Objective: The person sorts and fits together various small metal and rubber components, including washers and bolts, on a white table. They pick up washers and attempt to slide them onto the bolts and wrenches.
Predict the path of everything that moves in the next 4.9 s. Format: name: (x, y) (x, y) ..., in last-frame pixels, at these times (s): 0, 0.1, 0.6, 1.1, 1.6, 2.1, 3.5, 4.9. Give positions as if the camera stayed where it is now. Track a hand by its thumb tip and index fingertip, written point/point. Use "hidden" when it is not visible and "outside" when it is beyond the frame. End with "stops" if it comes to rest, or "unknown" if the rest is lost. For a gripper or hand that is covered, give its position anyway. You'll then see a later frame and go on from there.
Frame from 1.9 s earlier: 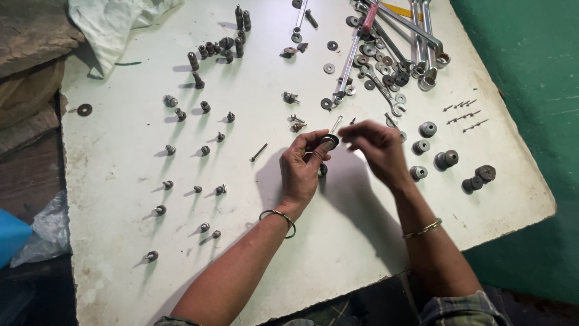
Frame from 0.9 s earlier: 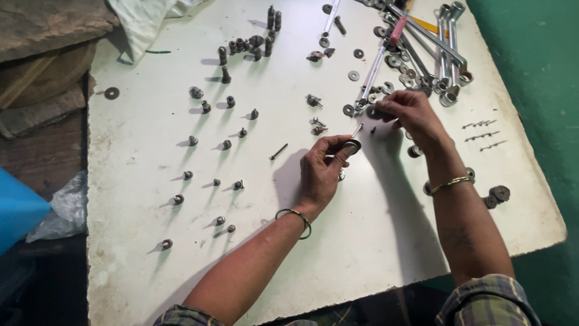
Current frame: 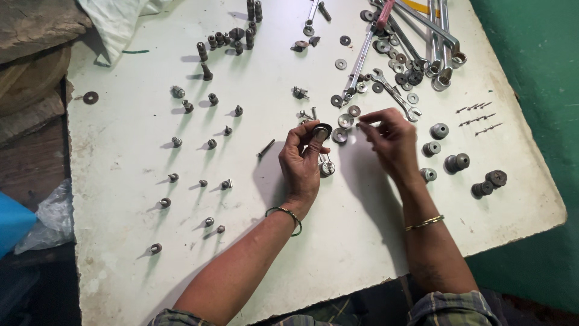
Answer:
stack of metal and rubber washers: (322, 131) (322, 131) (324, 133) (330, 136) (320, 131) (326, 136) (335, 137) (333, 142)
shiny silver washer: (346, 120) (345, 121) (352, 128) (341, 134) hidden hidden hidden hidden
grey metal washer: (340, 135) (340, 135) (340, 135) (340, 135) (340, 135) (350, 143) (346, 135) hidden
left hand: (322, 132)/(319, 125) (322, 133)/(319, 125) (324, 134)/(322, 127) (330, 139)/(327, 130) (321, 135)/(318, 124) (326, 138)/(324, 129) (324, 139)/(332, 130) (327, 146)/(328, 138)
right hand: (361, 126)/(362, 120) (349, 130)/(351, 117) (354, 123)/(354, 120) (347, 132)/(346, 128) (338, 147)/(337, 133) (339, 147)/(350, 143) (339, 137)/(349, 131) (335, 145)/(333, 133)

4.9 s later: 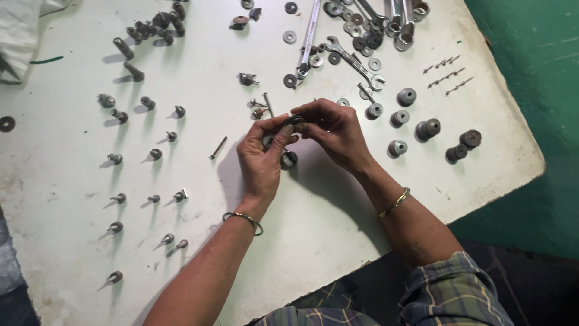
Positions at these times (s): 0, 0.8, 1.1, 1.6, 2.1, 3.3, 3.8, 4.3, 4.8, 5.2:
left hand: (288, 128)/(288, 118) (268, 135)/(266, 111) (285, 132)/(272, 117) (289, 131)/(285, 126) (288, 128)/(284, 124) (303, 137)/(292, 109) (307, 141)/(295, 110) (305, 140)/(298, 112) (303, 143)/(296, 111) (300, 138)/(295, 113)
right hand: (298, 126)/(294, 112) (303, 122)/(300, 114) (301, 123)/(297, 117) (300, 124)/(297, 116) (298, 130)/(290, 121) (307, 121)/(302, 117) (305, 123)/(302, 122) (308, 125)/(304, 124) (306, 126)/(303, 125) (303, 127)/(299, 126)

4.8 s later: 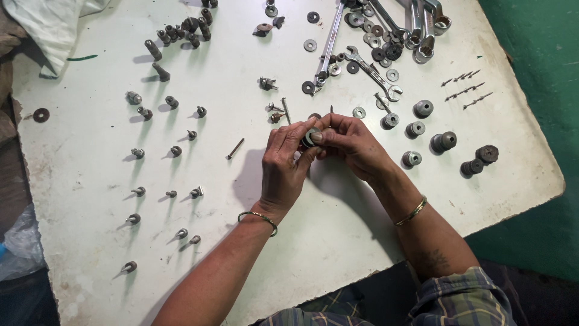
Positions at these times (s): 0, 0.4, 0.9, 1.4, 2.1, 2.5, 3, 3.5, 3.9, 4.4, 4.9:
stack of metal and rubber washers: (310, 137) (308, 139) (310, 139) (321, 142) (320, 147) (319, 146) (315, 140) (313, 139) (321, 132) (418, 261) outside
left hand: (317, 149)/(313, 118) (315, 143)/(312, 120) (316, 147)/(311, 125) (329, 159)/(322, 120) (329, 163)/(320, 136) (327, 165)/(318, 133) (325, 152)/(315, 130) (322, 150)/(311, 124) (287, 130)/(298, 128) (369, 209)/(372, 216) (392, 314)/(399, 323)
right hand: (321, 133)/(318, 132) (318, 134)/(314, 133) (318, 134)/(315, 129) (331, 135)/(321, 118) (328, 140)/(320, 121) (328, 139)/(322, 121) (326, 137)/(323, 128) (325, 137)/(329, 124) (333, 129)/(337, 114) (425, 263)/(445, 253) outside

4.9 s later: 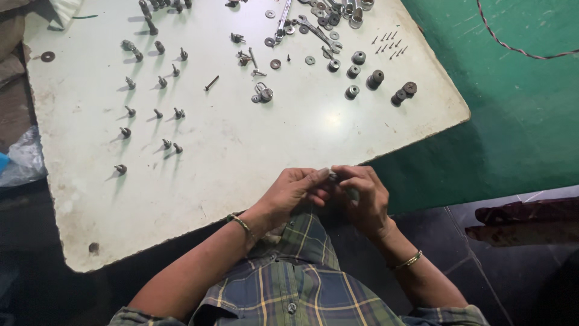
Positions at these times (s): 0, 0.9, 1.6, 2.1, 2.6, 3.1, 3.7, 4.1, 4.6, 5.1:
stack of metal and rubber washers: (331, 176) hidden (301, 253) (285, 157) (278, 116) (278, 109) (275, 100) (274, 101) (292, 97) (334, 58)
left hand: (322, 169)/(332, 185) (313, 219)/(325, 219) (302, 212)/(314, 207) (302, 167)/(296, 154) (303, 141)/(294, 132) (299, 131)/(295, 131) (289, 127)/(296, 129) (291, 128)/(296, 129) (288, 130)/(296, 132) (286, 126)/(296, 130)
right hand: (333, 184)/(347, 180) (324, 243)/(327, 235) (315, 231)/(315, 212) (306, 183)/(303, 156) (306, 148)/(302, 129) (306, 149)/(304, 132) (304, 147)/(306, 133) (305, 149)/(303, 133) (322, 130)/(319, 121) (356, 76)/(361, 69)

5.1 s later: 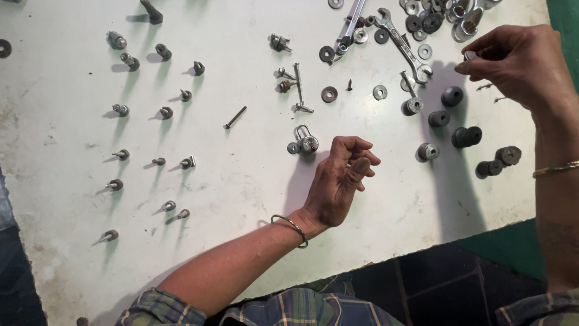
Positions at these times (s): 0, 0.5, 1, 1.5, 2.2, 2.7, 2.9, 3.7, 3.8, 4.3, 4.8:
stack of metal and rubber washers: (471, 57) (458, 50) (447, 59) (444, 61) (449, 63) stops
short open-ended wrench: (403, 45) (403, 45) (403, 45) (403, 45) (403, 45) (376, 41) (331, 51) (303, 49) stops
long silver ring wrench: (354, 20) (354, 20) (354, 20) (354, 20) (354, 20) (354, 20) (338, 0) outside stops
slim silver bolt: (408, 84) (408, 84) (408, 84) (408, 84) (408, 84) (338, 65) (305, 56) (287, 34) stops
small silver washer: (380, 92) (380, 92) (380, 92) (380, 92) (380, 92) (373, 101) (345, 120) (325, 117) stops
pile of assorted washers: (424, 18) (424, 18) (424, 18) (424, 18) (424, 18) (424, 18) (424, 18) outside outside (316, 3) (316, 3)
left hand: (366, 160)/(367, 148) (365, 159)/(367, 147) (365, 158)/(367, 149) (365, 160)/(367, 150) (366, 162)/(369, 154) (374, 167)/(373, 166) (363, 162)/(371, 171) (364, 157)/(368, 166) (366, 159)/(369, 171) (384, 206)/(371, 208) (388, 210)/(381, 202)
right hand: (463, 64)/(473, 54) (452, 61)/(464, 45) (442, 70)/(450, 52) (443, 71)/(448, 56) (418, 86)/(426, 47) (386, 63)/(388, 49) (350, 54)/(352, 37) (371, 5)/outside outside (383, 89)/(401, 47) (305, 128)/(341, 77)

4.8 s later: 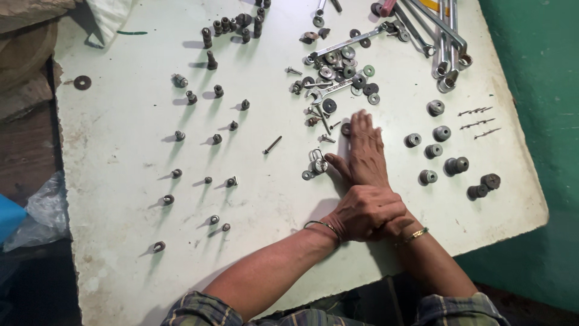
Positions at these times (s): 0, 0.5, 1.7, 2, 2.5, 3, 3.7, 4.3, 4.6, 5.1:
short open-ended wrench: (333, 89) (339, 87) (341, 86) (342, 80) (342, 80) (342, 80) (342, 80) (342, 80) (342, 80) hidden
dull grey washer: hidden hidden (340, 103) (329, 101) (326, 97) (323, 89) (323, 92) (327, 95) (325, 93) (325, 90)
flat steel washer: hidden hidden hidden hidden (351, 44) (334, 89) hidden hidden hidden hidden
dark grey washer: hidden hidden hidden hidden hidden hidden hidden (340, 48) (352, 43) (331, 88)
left hand: (408, 218)/(400, 213) (398, 182)/(389, 191) (338, 108)/(333, 100) (331, 103)/(323, 95) (330, 98)/(324, 88) (318, 95)/(318, 91) (326, 96)/(320, 94) (331, 97)/(325, 95) (329, 96)/(321, 92) (322, 96)/(317, 91)
right hand: (326, 156)/(357, 115) (355, 92)/(359, 72) (366, 72)/(364, 65) (347, 64)/(355, 42) (348, 44)/(349, 40) (345, 83)/(339, 71) (395, 37)/(396, 26) (343, 54)/(348, 45) (357, 43)/(354, 43) (341, 77)/(337, 80)

